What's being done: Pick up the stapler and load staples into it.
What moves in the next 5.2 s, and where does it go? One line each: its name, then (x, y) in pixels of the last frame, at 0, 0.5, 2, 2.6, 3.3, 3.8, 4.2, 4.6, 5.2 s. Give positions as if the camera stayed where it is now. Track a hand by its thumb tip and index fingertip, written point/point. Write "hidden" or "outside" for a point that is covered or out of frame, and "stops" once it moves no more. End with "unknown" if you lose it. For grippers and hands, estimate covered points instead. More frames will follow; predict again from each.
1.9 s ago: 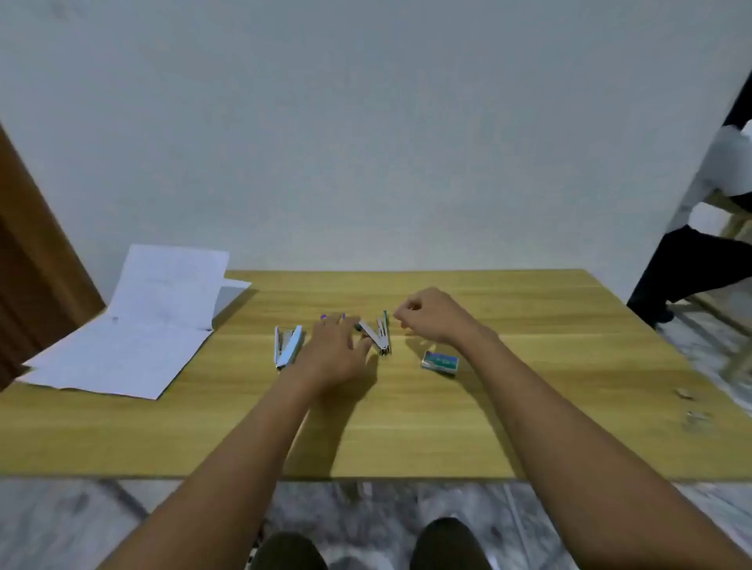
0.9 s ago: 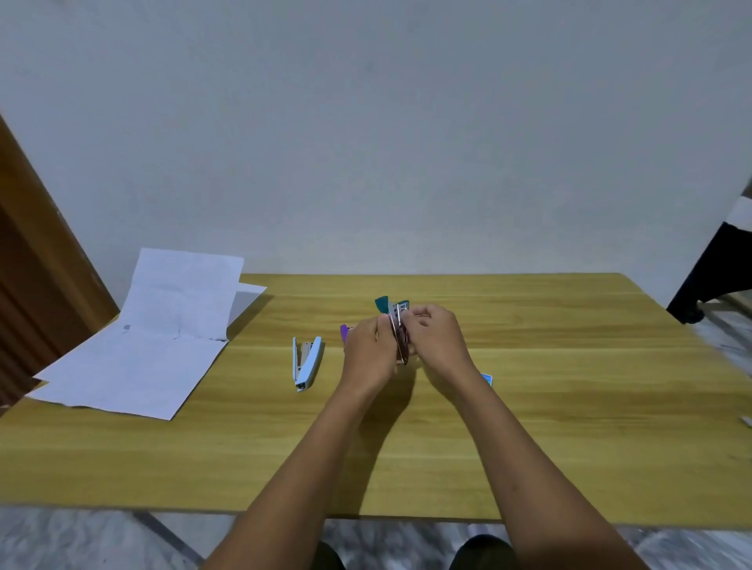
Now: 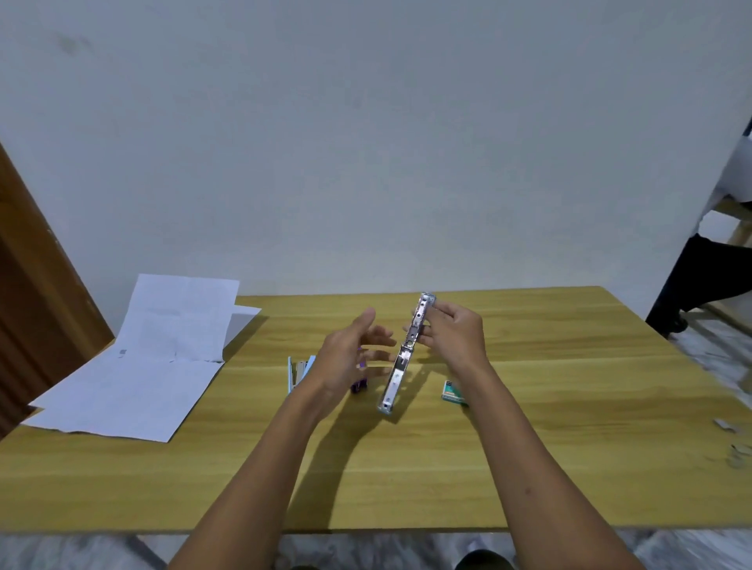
teal and silver stapler: (407, 350) (379, 363) (355, 363) (354, 368) (350, 365) stops
left hand: (375, 310)/(392, 337) (382, 319)/(402, 338) (360, 313)/(374, 344) (356, 318)/(370, 342) (354, 312)/(369, 337) (353, 308)/(368, 343) (355, 310)/(365, 343) (349, 311)/(365, 338) (347, 306)/(364, 334)
right hand: (425, 309)/(421, 307) (402, 307)/(399, 303) (363, 338)/(361, 327) (360, 358)/(368, 356) (361, 319)/(355, 303) (371, 317)/(353, 314) (375, 313)/(357, 309) (355, 348)/(354, 347) (364, 313)/(353, 297)

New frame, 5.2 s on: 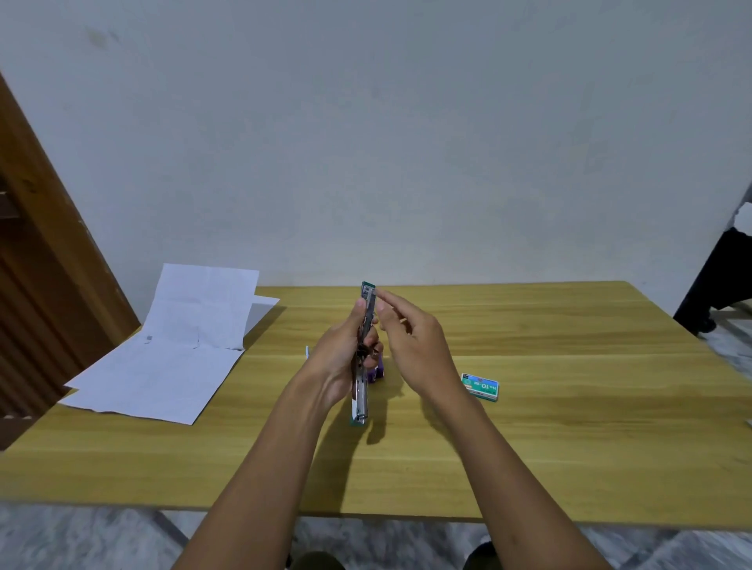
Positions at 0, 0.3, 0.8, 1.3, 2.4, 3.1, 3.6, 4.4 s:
teal and silver stapler: (362, 353) (364, 352) (363, 355) (366, 355) (361, 356) (365, 362) (373, 365) (376, 367)
left hand: (364, 297)/(381, 324) (367, 294)/(379, 334) (371, 298)/(385, 327) (376, 299)/(390, 335) (377, 303)/(384, 336) (384, 305)/(395, 334) (391, 306)/(402, 334) (394, 309)/(407, 343)
right hand: (382, 304)/(371, 288) (375, 298)/(362, 287) (388, 296)/(373, 310) (392, 306)/(383, 296) (393, 300)/(381, 303) (397, 310)/(391, 299) (404, 309)/(401, 298) (405, 307)/(403, 304)

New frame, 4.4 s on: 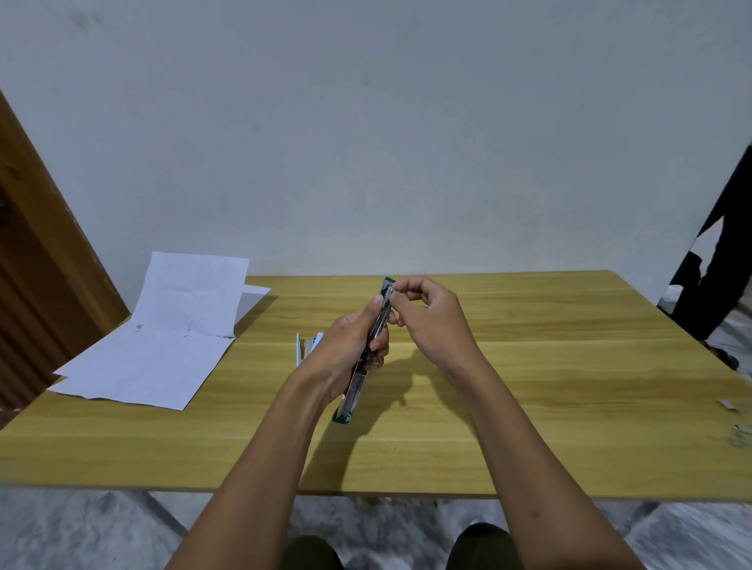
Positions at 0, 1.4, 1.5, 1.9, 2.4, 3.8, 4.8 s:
teal and silver stapler: (364, 350) (360, 344) (360, 344) (363, 343) (361, 345) (359, 350) (390, 328)
left hand: (382, 294)/(394, 327) (370, 287)/(386, 317) (370, 287)/(385, 316) (377, 287)/(391, 320) (377, 292)/(388, 325) (382, 300)/(387, 333) (403, 324)/(396, 346)
right hand: (393, 292)/(392, 290) (399, 295)/(388, 286) (403, 299)/(393, 282) (391, 297)/(384, 278) (391, 300)/(380, 293) (389, 305)/(390, 294) (419, 299)/(390, 286)

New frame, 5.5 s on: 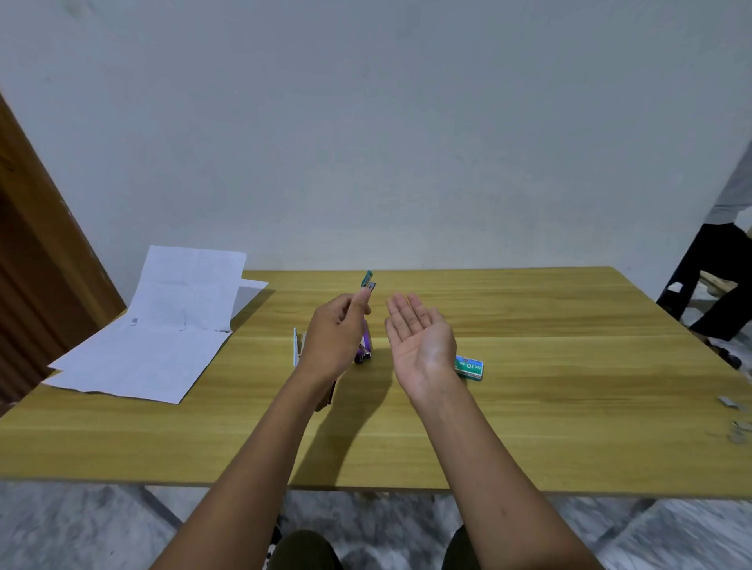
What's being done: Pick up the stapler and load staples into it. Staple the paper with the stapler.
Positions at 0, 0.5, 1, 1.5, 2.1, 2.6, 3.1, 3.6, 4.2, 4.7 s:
teal and silver stapler: (350, 335) (349, 353) (348, 356) (354, 373) (360, 372) (364, 369) (362, 372) (360, 395) (346, 390) (339, 389)
left hand: (367, 286)/(370, 318) (362, 291)/(376, 319) (365, 293)/(378, 322) (371, 312)/(385, 341) (375, 315)/(388, 337) (374, 311)/(389, 332) (371, 313)/(387, 334) (393, 342)/(394, 373) (383, 347)/(370, 356) (462, 370)/(453, 351)
right hand: (426, 310)/(399, 296) (408, 300)/(394, 295) (406, 302)/(394, 293) (410, 405)/(414, 395) (416, 367)/(413, 379) (393, 331)/(391, 320) (407, 318)/(402, 321) (464, 370)/(459, 353) (476, 374)/(483, 356) (476, 368)/(479, 362)

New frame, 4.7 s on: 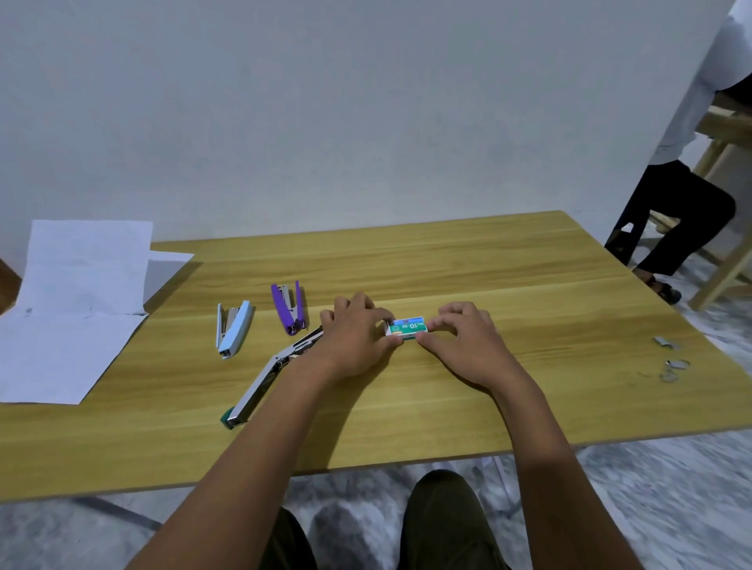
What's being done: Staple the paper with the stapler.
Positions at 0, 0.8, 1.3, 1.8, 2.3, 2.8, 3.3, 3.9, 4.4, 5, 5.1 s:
teal and silver stapler: (276, 365) (276, 365) (276, 365) (276, 365) (291, 350) (305, 334) (266, 352) (264, 354) (264, 359) stops
small blue-green staple box: (407, 328) (399, 331) (382, 330) (369, 332) (365, 346) stops
strip of staples: hidden (394, 334) (395, 324) (396, 314) (397, 303) (364, 308) (336, 295) (298, 308) (291, 312) (294, 319) (293, 321)
left hand: (403, 333)/(396, 314) (394, 337)/(393, 322) (389, 338)/(387, 325) (388, 335)/(386, 323) (332, 304)/(327, 296) (307, 330)/(300, 345) (296, 296)/(301, 330) (290, 302)/(304, 323) (289, 305)/(304, 327) (291, 309)/(303, 330) (292, 311)/(301, 333)
right hand: (417, 331)/(422, 323) (418, 321)/(413, 305) (377, 335)/(377, 336) (380, 326)/(382, 334) (397, 292)/(399, 294) (359, 298)/(359, 304) (323, 306)/(338, 284) (300, 312)/(285, 276) (291, 317)/(285, 267) (294, 321)/(283, 271) (295, 324)/(279, 278)

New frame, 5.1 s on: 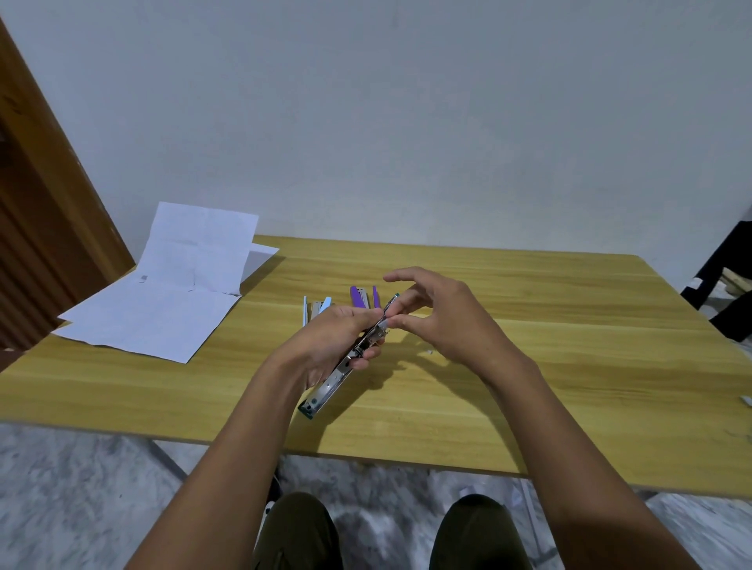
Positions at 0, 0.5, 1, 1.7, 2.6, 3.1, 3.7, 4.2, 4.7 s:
teal and silver stapler: (350, 355) (350, 362) (353, 366) (350, 367) (356, 356) (355, 330) (378, 316) (377, 320) (376, 322)
left hand: (385, 312)/(391, 333) (385, 318)/(393, 335) (386, 327)/(394, 342) (380, 327)/(391, 345) (387, 315)/(396, 326) (349, 281)/(366, 284) (383, 302)/(399, 317) (391, 323)/(402, 322) (389, 323)/(401, 324)
right hand: (389, 323)/(382, 280) (380, 323)/(388, 314) (382, 328)/(385, 328) (403, 334)/(390, 320) (410, 314)/(396, 305) (341, 413)/(340, 341) (382, 289)/(372, 293) (383, 286)/(381, 304) (382, 290)/(375, 307)

